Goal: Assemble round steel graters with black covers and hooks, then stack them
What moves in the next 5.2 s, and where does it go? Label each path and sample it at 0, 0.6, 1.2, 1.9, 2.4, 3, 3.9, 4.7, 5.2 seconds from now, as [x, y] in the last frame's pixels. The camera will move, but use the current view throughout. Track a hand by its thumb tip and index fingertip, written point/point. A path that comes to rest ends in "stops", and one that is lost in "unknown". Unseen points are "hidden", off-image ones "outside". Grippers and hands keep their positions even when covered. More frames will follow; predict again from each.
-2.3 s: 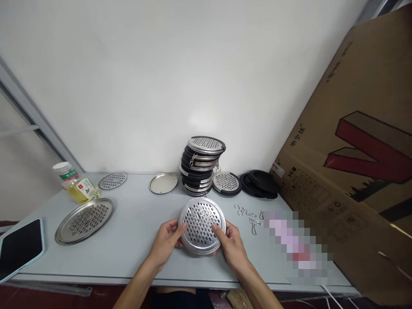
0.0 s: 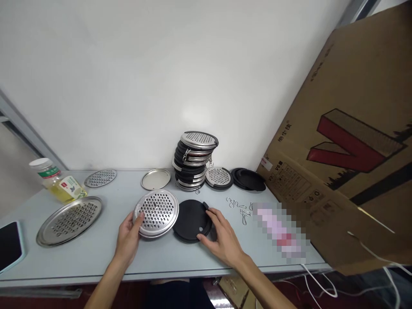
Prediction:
round perforated steel grater: [156, 213] [168, 218] [180, 222] [187, 225] [188, 224] [192, 229] hidden hidden hidden
round black cover: [192, 221] [189, 227] [190, 227] [192, 228] [190, 228] [201, 236] [193, 230] stops
left hand: [145, 213]/[146, 207] [160, 213]/[157, 209] [175, 213]/[170, 203] [188, 217]/[185, 201] [183, 215]/[180, 199] [156, 229]/[167, 216] [175, 242]/[176, 220] [215, 226]/[221, 221] [230, 206]/[231, 208]
right hand: [202, 235]/[205, 211] [202, 232]/[200, 218] [197, 244]/[201, 205] [195, 258]/[202, 203] [194, 259]/[195, 214] [210, 244]/[205, 236] [234, 221]/[235, 210] [240, 226]/[236, 224] [240, 223]/[242, 224]

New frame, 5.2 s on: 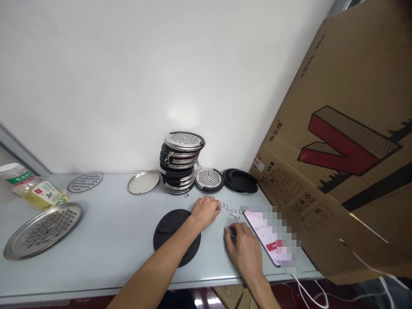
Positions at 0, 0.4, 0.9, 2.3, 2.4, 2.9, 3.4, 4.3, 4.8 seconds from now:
metal wire clip hook: [227, 228] [224, 230] [220, 232] [185, 226] [186, 226] [189, 229] [188, 228] [189, 226] [186, 225]
small metal hook: [220, 205] hidden hidden hidden hidden [186, 231] [186, 230] [186, 234] [186, 234]
left hand: [218, 210]/[219, 212] [221, 224]/[222, 224] [184, 223]/[185, 226] [184, 232]/[187, 235] [184, 232]/[187, 234] [184, 235]/[188, 235] [183, 232]/[188, 233] [185, 238]/[187, 237] [184, 235]/[186, 233]
right hand: [228, 229]/[230, 230] [228, 230]/[225, 230] [223, 236]/[223, 233] [182, 226]/[190, 225] [182, 227]/[189, 227] [186, 229]/[190, 229] [191, 227]/[189, 225] [192, 224]/[194, 223] [189, 224]/[192, 222]

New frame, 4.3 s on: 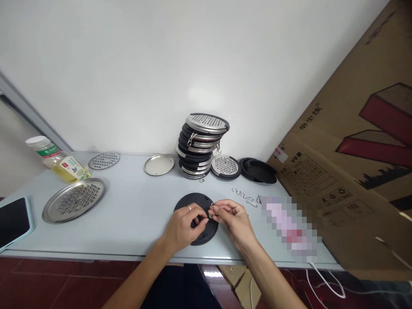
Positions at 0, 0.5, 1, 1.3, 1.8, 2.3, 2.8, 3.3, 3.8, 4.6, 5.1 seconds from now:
metal wire clip hook: [212, 209] [210, 207] [209, 210] [210, 214] [212, 218] [212, 219] [212, 221] [212, 224] [212, 223] [210, 219] [210, 214]
small metal hook: [209, 215] [208, 216] [208, 217] [208, 217] [210, 221] [209, 222] [210, 223] [211, 226] [210, 226] [208, 220] [208, 213]
left hand: [205, 219]/[207, 219] [204, 216]/[207, 215] [204, 217]/[207, 221] [202, 220]/[205, 224] [204, 222]/[206, 225] [206, 222]/[206, 226] [208, 223]/[207, 228] [209, 225]/[208, 229] [208, 224]/[207, 228] [208, 213]/[209, 218] [207, 216]/[207, 221]
right hand: [214, 207]/[215, 206] [212, 206]/[213, 205] [210, 210]/[211, 208] [209, 214]/[209, 214] [214, 218]/[209, 218] [215, 219]/[212, 220] [215, 217]/[213, 216] [216, 219]/[212, 220] [214, 220]/[211, 220] [211, 217]/[208, 217] [214, 217]/[207, 216]

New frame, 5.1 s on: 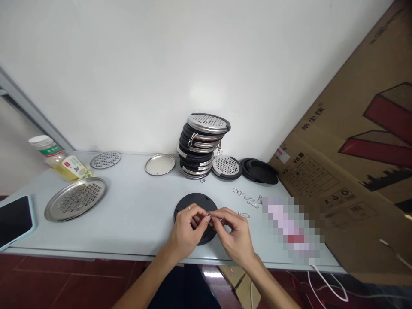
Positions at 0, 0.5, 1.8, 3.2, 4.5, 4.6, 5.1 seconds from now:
round black cover: [196, 219] [196, 219] [196, 219] [196, 219] [200, 237] stops
metal wire clip hook: [210, 215] [201, 227] [192, 237] [181, 218] [185, 211] stops
small metal hook: [209, 214] [199, 227] [189, 239] [176, 221] hidden hidden hidden
left hand: [208, 217]/[207, 221] [198, 229]/[200, 236] [185, 243]/[188, 247] [174, 223]/[178, 215] [179, 216]/[184, 212] stops
right hand: [214, 218]/[208, 216] [207, 229]/[199, 230] [191, 234]/[192, 234] [188, 213]/[184, 212] [184, 220]/[191, 203] [186, 227]/[185, 203] [188, 225]/[184, 206]

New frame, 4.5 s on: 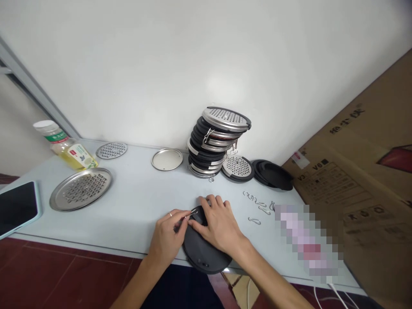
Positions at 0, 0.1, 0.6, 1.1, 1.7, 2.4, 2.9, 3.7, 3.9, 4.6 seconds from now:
round black cover: [208, 241] [208, 242] [208, 242] [210, 242] [210, 242] [210, 241] [211, 236] [207, 231] stops
metal wire clip hook: [193, 211] [194, 211] [193, 212] [195, 212] [195, 209] [197, 210] [203, 204] [206, 198] [206, 198] hidden
left hand: [186, 216]/[192, 212] [187, 217]/[193, 212] [187, 219]/[194, 210] [189, 220]/[194, 213] [196, 222]/[204, 222] [191, 211]/[193, 213] [199, 226]/[196, 206] [201, 198]/[205, 199] [200, 199]/[206, 199] [199, 200]/[204, 203]
right hand: [192, 221]/[199, 203] [193, 229]/[194, 203] [196, 227]/[192, 206] [198, 218]/[193, 209] [196, 210]/[192, 216] [198, 209]/[195, 217] [209, 204]/[206, 210] [211, 200]/[204, 201] [211, 200]/[204, 201] [213, 201]/[204, 206]

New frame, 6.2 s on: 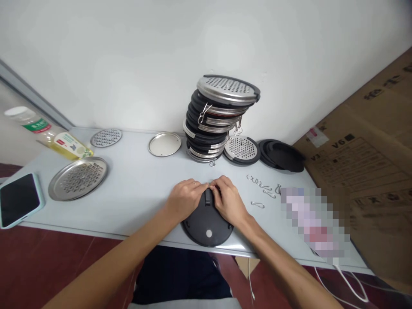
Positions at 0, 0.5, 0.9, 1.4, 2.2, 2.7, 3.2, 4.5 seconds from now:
round perforated steel grater: hidden hidden hidden hidden [251, 185] [252, 138] [246, 142] [246, 142]
round black cover: [207, 216] [208, 217] [208, 217] [208, 221] [260, 187] [252, 144] [247, 146] [247, 146]
left hand: [202, 190]/[207, 188] [202, 190]/[205, 190] [201, 187]/[207, 185] [192, 249]/[191, 211] [175, 221]/[174, 207] [176, 223]/[178, 210] [176, 222]/[178, 211] [123, 164]/[120, 156]
right hand: [214, 186]/[210, 190] [216, 185]/[211, 190] [217, 179]/[213, 176] [210, 215]/[210, 197] [272, 180]/[263, 181] [258, 140]/[262, 142] [251, 155]/[257, 153] [221, 212]/[219, 201]

